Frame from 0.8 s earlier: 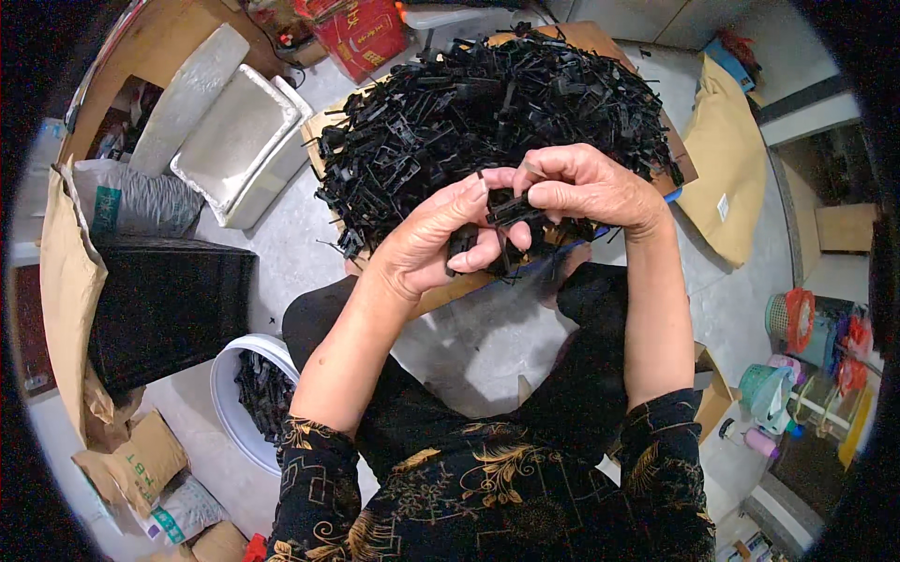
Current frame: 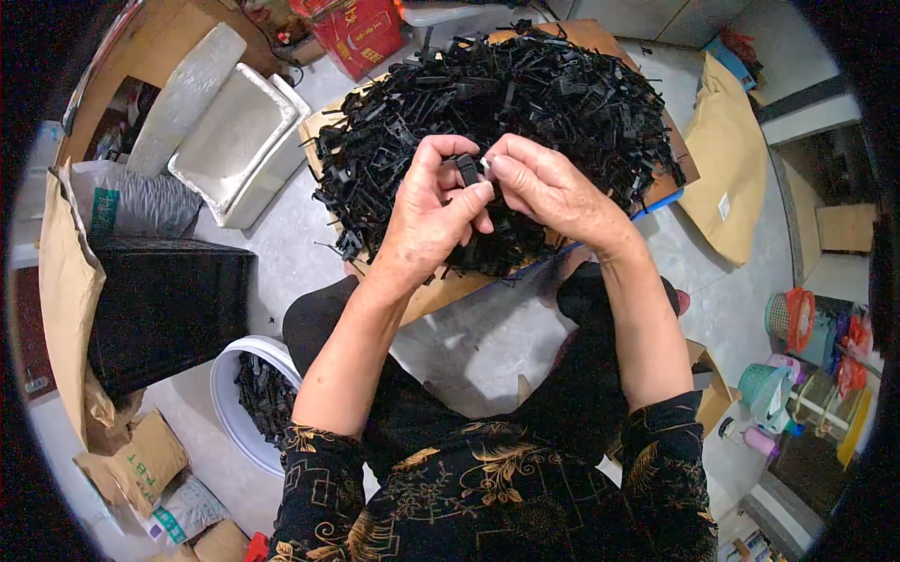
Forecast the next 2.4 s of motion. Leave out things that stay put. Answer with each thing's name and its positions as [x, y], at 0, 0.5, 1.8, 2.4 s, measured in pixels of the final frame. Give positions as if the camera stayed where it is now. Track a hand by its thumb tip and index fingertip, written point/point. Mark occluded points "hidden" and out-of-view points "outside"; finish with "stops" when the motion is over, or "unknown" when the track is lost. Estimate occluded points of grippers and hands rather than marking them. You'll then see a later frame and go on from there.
small black plastic part: [468, 169] [463, 165] [478, 176] [460, 147]
thin metal trimming blade: [485, 166] hidden [511, 140] hidden
handful of black plastic pieces: hidden hidden [440, 237] [423, 276]
left hand: [492, 188]/[474, 151] [485, 185]/[464, 151] [477, 169]/[490, 136] [459, 166]/[462, 133]
right hand: [496, 161]/[493, 180] [483, 173]/[480, 178] [489, 162]/[480, 159] [482, 143]/[462, 142]

